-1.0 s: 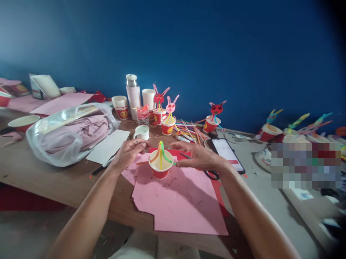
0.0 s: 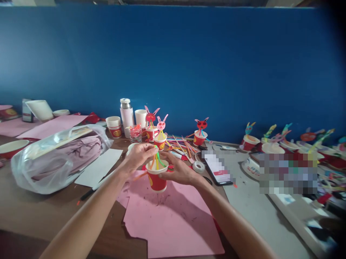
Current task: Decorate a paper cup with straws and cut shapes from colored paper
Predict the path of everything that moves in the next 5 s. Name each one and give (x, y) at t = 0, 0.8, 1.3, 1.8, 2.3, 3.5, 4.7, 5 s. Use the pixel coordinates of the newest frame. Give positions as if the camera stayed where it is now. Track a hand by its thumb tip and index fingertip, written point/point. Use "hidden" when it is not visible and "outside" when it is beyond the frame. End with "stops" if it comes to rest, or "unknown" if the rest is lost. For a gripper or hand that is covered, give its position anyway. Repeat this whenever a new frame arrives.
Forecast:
red paper cup with colored straws: (157, 176) (157, 177) (159, 178) (159, 173) (159, 177) (153, 174) (163, 171) (164, 173)
left hand: (159, 148)/(159, 151) (159, 157)/(159, 154) (161, 159)/(161, 156) (159, 156)/(160, 157) (159, 159)/(160, 157) (159, 155)/(158, 154) stops
right hand: (159, 176)/(158, 152) (164, 159)/(161, 152) (163, 156)/(159, 155) (162, 158)/(160, 159) (161, 157)/(162, 157) (159, 159)/(159, 163) (169, 151)/(166, 151) (170, 151)/(168, 153)

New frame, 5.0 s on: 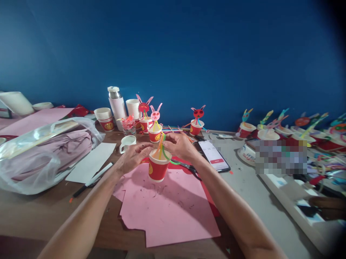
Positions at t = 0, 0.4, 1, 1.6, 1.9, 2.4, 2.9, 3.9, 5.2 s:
red paper cup with colored straws: (159, 165) (161, 169) (160, 171) (159, 171) (163, 164) (168, 155) (168, 161) (155, 153) (149, 150)
left hand: (153, 148)/(157, 146) (151, 146)/(155, 148) (160, 162)/(165, 149) (157, 158)/(161, 148) (149, 145)/(156, 147) (148, 145)/(156, 144) (153, 150)/(156, 151) (153, 149)/(157, 147) (141, 146)/(148, 140)
right hand: (165, 143)/(162, 145) (165, 144)/(164, 146) (164, 144)/(164, 147) (162, 143)/(165, 149) (168, 139)/(169, 145) (176, 131)/(177, 138) (172, 134)/(173, 140) (174, 128)/(168, 135) (163, 140)/(161, 140)

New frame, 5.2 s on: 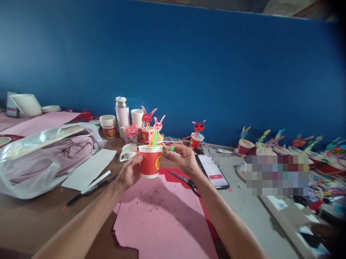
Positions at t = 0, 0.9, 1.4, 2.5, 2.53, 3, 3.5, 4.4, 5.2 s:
red paper cup with colored straws: (150, 160) (150, 163) (154, 159) (160, 167) (160, 167) (164, 167) (157, 180) (159, 173) (152, 165)
left hand: (143, 156)/(150, 151) (144, 157)/(151, 151) (151, 163)/(153, 147) (161, 172)/(164, 157) (160, 172)/(164, 158) (146, 152)/(149, 145) (126, 148)/(130, 148) (120, 151)/(124, 153) (153, 174)/(151, 163)
right hand: (165, 152)/(163, 152) (168, 153)/(166, 152) (188, 139)/(177, 142) (163, 168)/(162, 144) (163, 167)/(162, 144) (165, 164)/(165, 144) (164, 169)/(161, 154) (173, 173)/(176, 159) (171, 175)/(176, 158)

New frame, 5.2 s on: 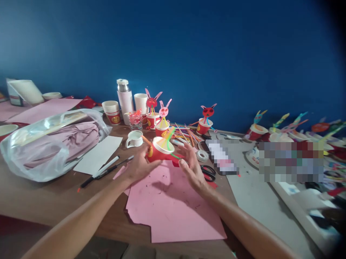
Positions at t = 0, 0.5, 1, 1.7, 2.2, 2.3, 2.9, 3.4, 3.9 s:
red paper cup with colored straws: (161, 150) (155, 144) (155, 146) (165, 144) stops
large pink paper sheet: (173, 203) (173, 203) (173, 203) (173, 203) (173, 203) (173, 203) (172, 200) (177, 193) (184, 185)
left hand: (161, 160)/(158, 149) (158, 150)/(153, 144) (152, 154)/(151, 144) (127, 217)/(138, 204) (121, 211)/(134, 206) (124, 206)/(132, 208) (125, 201)/(132, 203) (143, 175)/(148, 171) (145, 191)/(148, 181)
right hand: (180, 161)/(184, 144) (157, 211)/(164, 199) (171, 176)/(172, 177) (158, 231)/(156, 198) (158, 229)/(157, 195) (158, 229)/(157, 195) (159, 232)/(156, 194) (169, 199)/(166, 189) (186, 184)/(182, 184)

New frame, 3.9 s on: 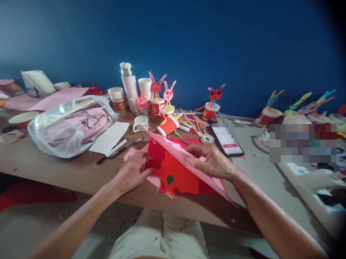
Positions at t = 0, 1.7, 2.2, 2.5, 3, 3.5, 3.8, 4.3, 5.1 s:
large pink paper sheet: (187, 158) (180, 162) (184, 161) (190, 155) (182, 165) (183, 158) stops
orange paper sheet with green diamond: (176, 176) hidden (103, 155) (118, 157) (139, 159) (157, 160) (154, 162) (166, 160) (166, 181)
red paper sheet: (159, 155) (159, 155) (159, 155) (159, 155) (159, 155) (159, 155) (159, 155) (159, 155) (194, 176)
right hand: (188, 159)/(185, 159) (176, 176)/(172, 175) (185, 164)/(191, 171) (195, 152)/(205, 159) (174, 200)/(169, 167) (179, 177)/(173, 172) (178, 179)/(173, 176) (182, 172)/(176, 171) (163, 193)/(172, 174)

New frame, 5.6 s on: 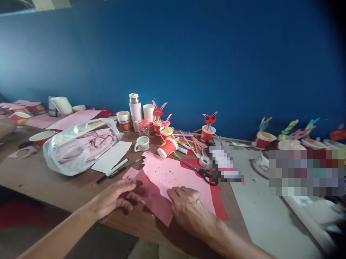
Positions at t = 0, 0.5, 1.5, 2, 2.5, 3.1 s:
large pink paper sheet: (177, 180) (176, 178) (180, 163) (164, 178) (179, 156) (161, 183)
orange paper sheet with green diamond: hidden hidden (173, 164) (174, 168) (174, 171) hidden
red paper sheet: (216, 198) (215, 198) (183, 179) (166, 210) (207, 202) (207, 202)
smaller pink paper sheet: (151, 194) (151, 194) (151, 202) (142, 209) (142, 207) (149, 219)
left hand: (138, 184)/(141, 184) (114, 196)/(125, 188) (134, 200)/(133, 203) (132, 197)/(135, 205) (144, 197)/(142, 202) (141, 200)/(142, 203)
right hand: (176, 204)/(172, 203) (173, 201)/(171, 199) (182, 177)/(194, 187) (167, 194)/(172, 203) (190, 170)/(190, 170) (165, 210)/(168, 212)

